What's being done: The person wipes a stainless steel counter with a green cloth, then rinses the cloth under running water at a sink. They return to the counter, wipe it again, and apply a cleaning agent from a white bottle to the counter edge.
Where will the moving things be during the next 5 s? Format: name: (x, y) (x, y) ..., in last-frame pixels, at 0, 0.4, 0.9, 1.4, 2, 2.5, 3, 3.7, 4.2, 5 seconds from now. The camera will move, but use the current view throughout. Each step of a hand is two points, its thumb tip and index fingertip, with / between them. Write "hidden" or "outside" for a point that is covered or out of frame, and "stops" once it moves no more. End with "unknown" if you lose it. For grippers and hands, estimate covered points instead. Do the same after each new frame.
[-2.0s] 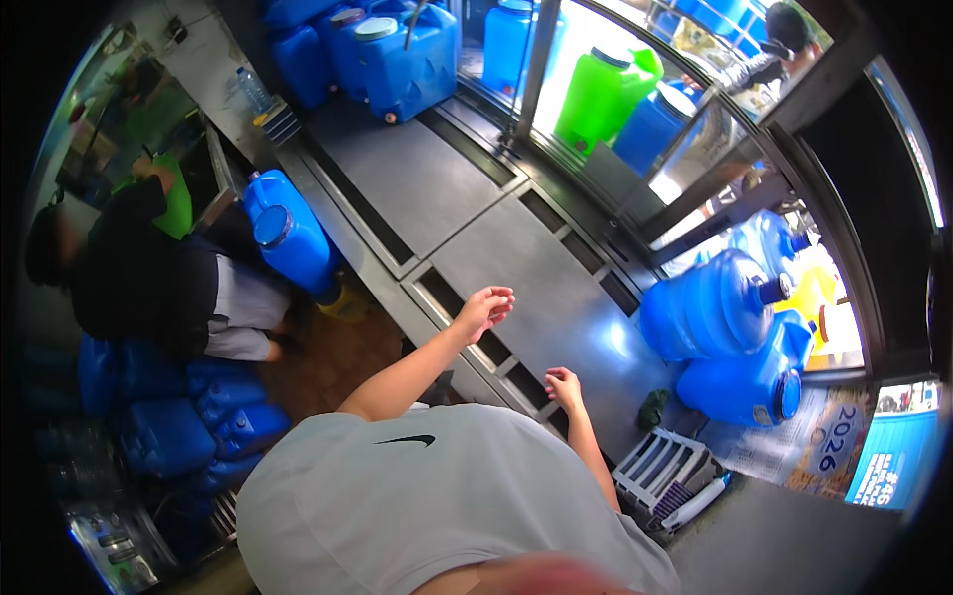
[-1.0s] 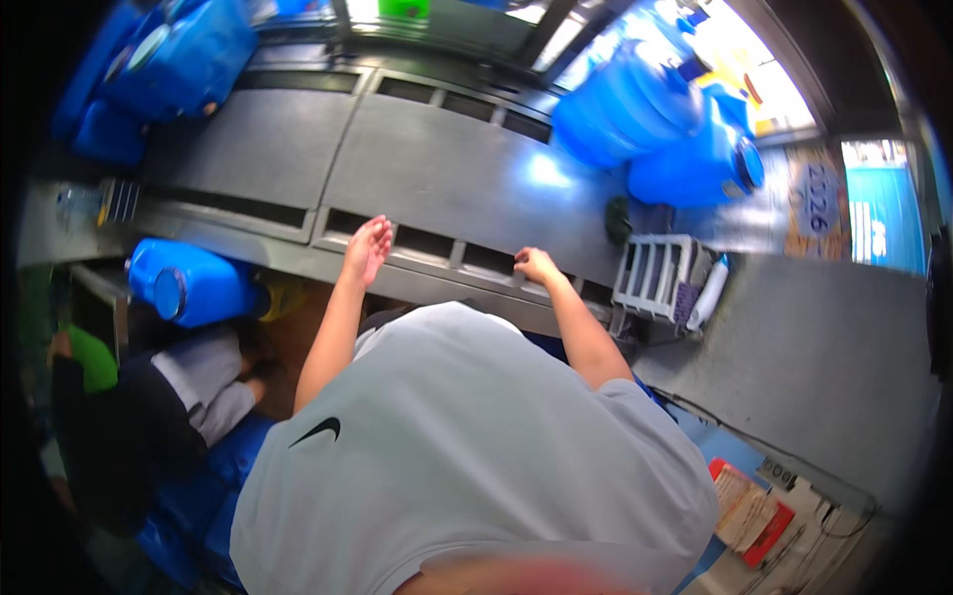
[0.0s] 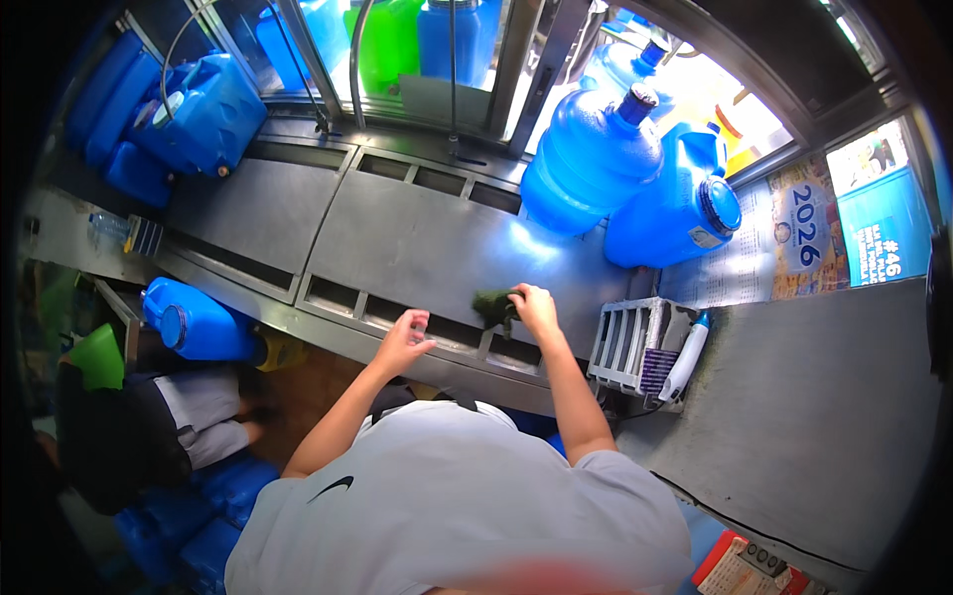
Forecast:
dark green cloth: (494, 308) (486, 320) (434, 271) (496, 303) (425, 328) (443, 333) (434, 320) (459, 343) (467, 340) (484, 333)
left hand: (436, 343)/(427, 312) (487, 334)/(491, 294) (487, 320)/(502, 299) (431, 282)/(414, 255) (483, 380)/(474, 380) (426, 387)/(416, 387) (453, 303)/(436, 316) (461, 356)/(448, 353) (465, 347)/(454, 345) (477, 312)/(474, 303)
right hand: (510, 297)/(514, 294) (507, 290)/(507, 293) (509, 299)/(486, 305) (510, 296)/(497, 287) (463, 318)/(441, 336) (431, 319)/(435, 308) (394, 367)/(397, 360) (415, 355)/(416, 353) (404, 347)/(404, 345) (515, 314)/(514, 310)

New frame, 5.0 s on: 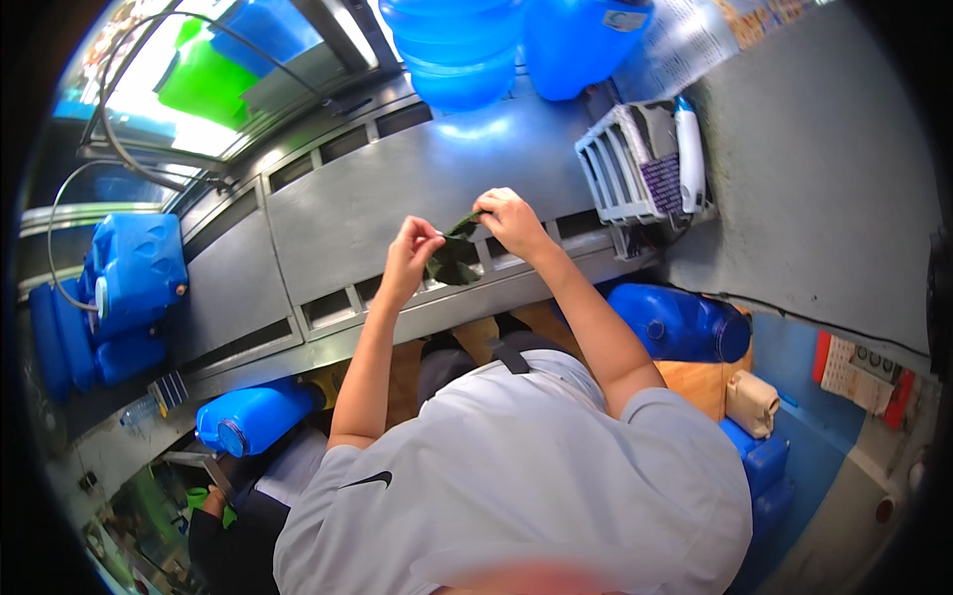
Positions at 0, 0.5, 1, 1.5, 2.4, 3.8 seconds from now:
dark green cloth: (454, 256) (526, 256) (549, 145) (523, 210) (330, 187) (212, 358)
left hand: (441, 238)/(433, 231) (472, 323)/(474, 269) (432, 145)/(420, 133) (468, 313)/(464, 293) (266, 352)/(253, 356) (280, 342)/(272, 349)
right hand: (478, 215)/(475, 212) (582, 200)/(572, 200) (712, 118)/(699, 112) (532, 236)/(543, 199) (303, 193)/(307, 168) (229, 390)/(226, 395)

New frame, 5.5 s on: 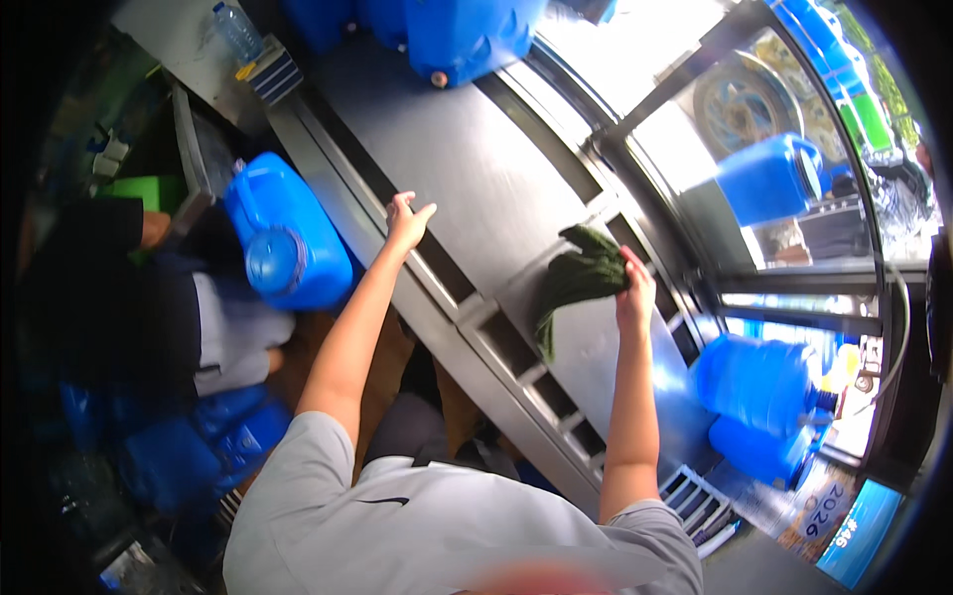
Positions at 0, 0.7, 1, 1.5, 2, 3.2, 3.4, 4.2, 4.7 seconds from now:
dark green cloth: (582, 277) (568, 115) (529, 90) (416, 108) (343, 81) (674, 423) (674, 445) (641, 464) (578, 449)
left hand: (436, 208)/(408, 194) (362, 150)/(348, 116) (364, 147)/(351, 114) (298, 171)/(289, 138) (301, 172)/(292, 155) (551, 379)/(554, 340) (547, 376)/(549, 337) (410, 431)/(392, 395) (343, 495)/(315, 474)
right hand: (631, 265)/(622, 250) (555, 107)/(577, 109) (524, 93)/(526, 83) (404, 135)/(403, 112) (320, 100)/(316, 88) (671, 437)/(684, 428) (665, 444)/(677, 446) (627, 491)/(640, 474) (539, 438)/(566, 432)

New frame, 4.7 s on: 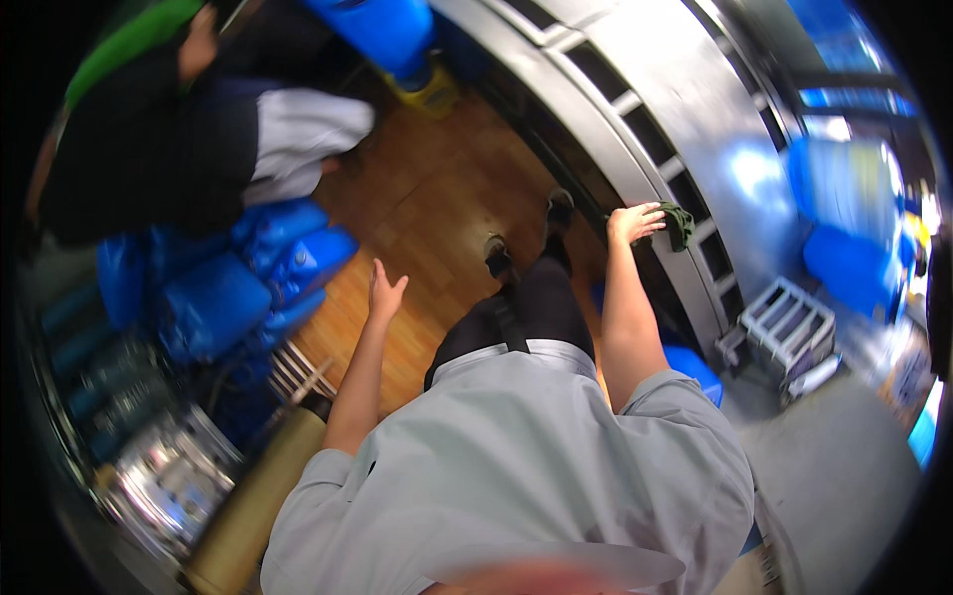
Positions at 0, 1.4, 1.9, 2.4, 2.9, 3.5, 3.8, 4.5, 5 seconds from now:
dark green cloth: (675, 225) (377, 392) (313, 318) (272, 282) (277, 268) (264, 190) (246, 190) (242, 278) (202, 256)
left hand: (406, 278)/(375, 257) (388, 376)/(369, 388) (315, 331)/(302, 315) (279, 307)/(271, 286) (301, 255)/(303, 244) (263, 194)/(268, 181) (186, 200)/(192, 196) (215, 285)/(216, 286) (201, 280)/(202, 275)
right hand: (631, 209)/(661, 203) (382, 387)/(366, 382) (318, 314)/(316, 298) (252, 293)/(255, 274) (218, 292)/(216, 276) (292, 210)/(269, 177) (301, 173)/(288, 159) (273, 222)/(260, 222) (185, 236)/(186, 235)

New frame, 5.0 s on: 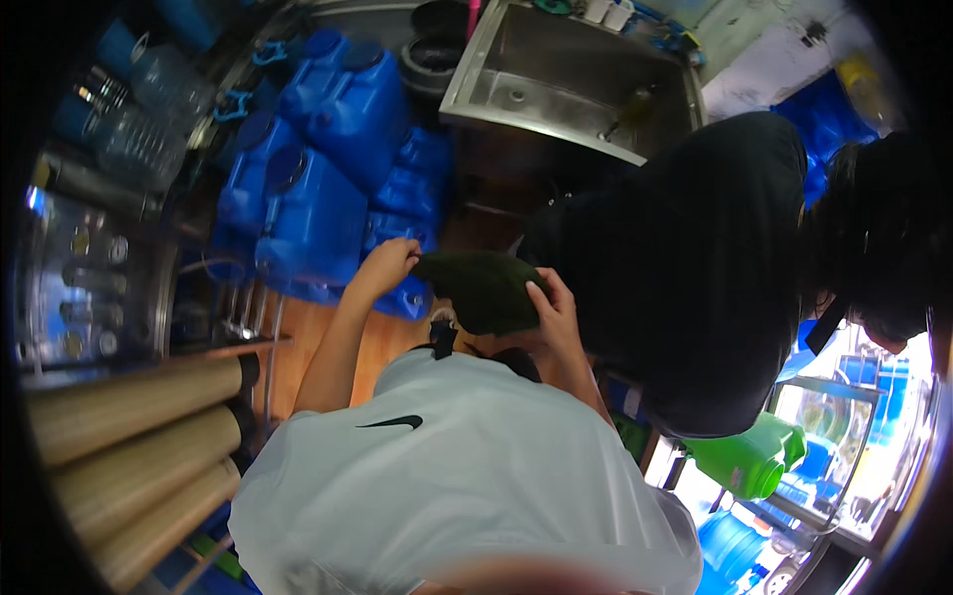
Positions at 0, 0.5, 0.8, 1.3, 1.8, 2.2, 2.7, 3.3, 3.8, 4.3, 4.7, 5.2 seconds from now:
dark green cloth: (482, 289) (578, 286) (590, 157) (634, 27) (613, 44) (616, 43) (599, 50) (604, 56) (594, 83) (607, 52) (603, 53) (593, 82)
left hand: (416, 264)/(417, 258) (441, 182)/(438, 163) (510, 54)/(503, 32) (530, 2)/outside outside (631, 28)/(638, 25) (639, 49)/(643, 49) (604, 53)/(616, 62) (602, 72)/(609, 81) (545, 34)/(539, 31) outside (595, 77)/(601, 86)
right hand: (529, 286)/(524, 279) (589, 255)/(580, 251) (653, 136)/(640, 124) (665, 16)/(660, 14) (636, 30)/(638, 32) (631, 22)/(634, 26) (615, 53)/(638, 47) (600, 44)/(606, 52) (609, 63)/(618, 70) (618, 38)/(620, 44) (616, 29)/(622, 34) (617, 53)/(619, 52)

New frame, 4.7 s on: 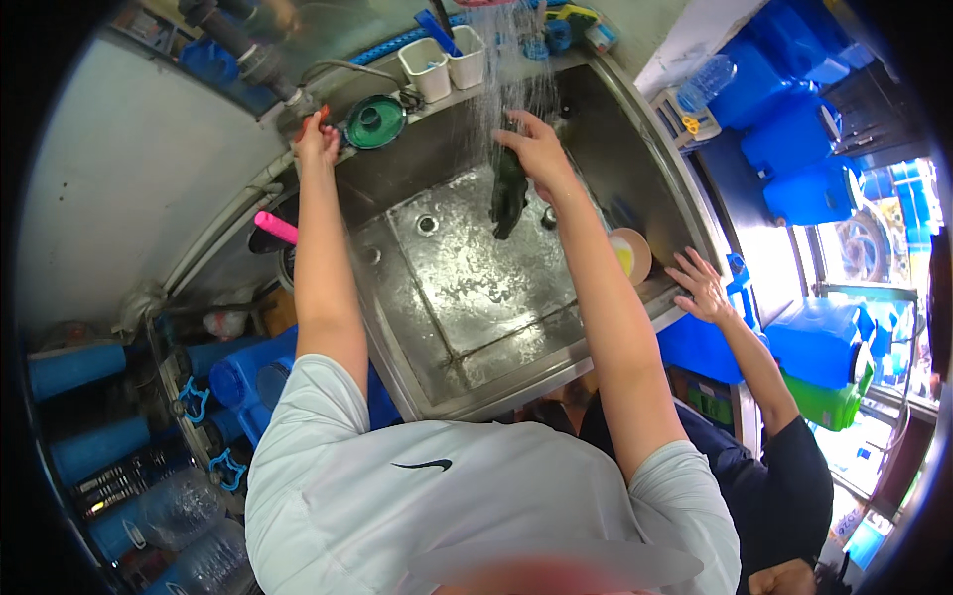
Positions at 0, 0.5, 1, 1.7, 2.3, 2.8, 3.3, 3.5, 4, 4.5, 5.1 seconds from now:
dark green cloth: (508, 190) (516, 215) (495, 215) (554, 155) (523, 184) (484, 264) (496, 272) (502, 263) (499, 255) (506, 250) (495, 250)
left hand: (311, 107)/(318, 122) (510, 198)/(522, 196) (502, 205)/(501, 213) (536, 135)/(550, 130) (515, 165)/(537, 165) (487, 241)/(504, 236) (480, 250)/(497, 255) (448, 241)/(479, 243) (479, 220)/(498, 232) (484, 222)/(502, 225) (474, 231)/(476, 231)
right hand: (498, 134)/(506, 119) (516, 146)/(512, 131) (559, 115)/(561, 117) (560, 127)/(562, 125) (552, 130)/(530, 142) (505, 218)/(478, 232) (509, 238)/(511, 249) (542, 200)/(525, 213) (497, 223)/(506, 228) (503, 228)/(504, 224) (503, 222)/(515, 223)

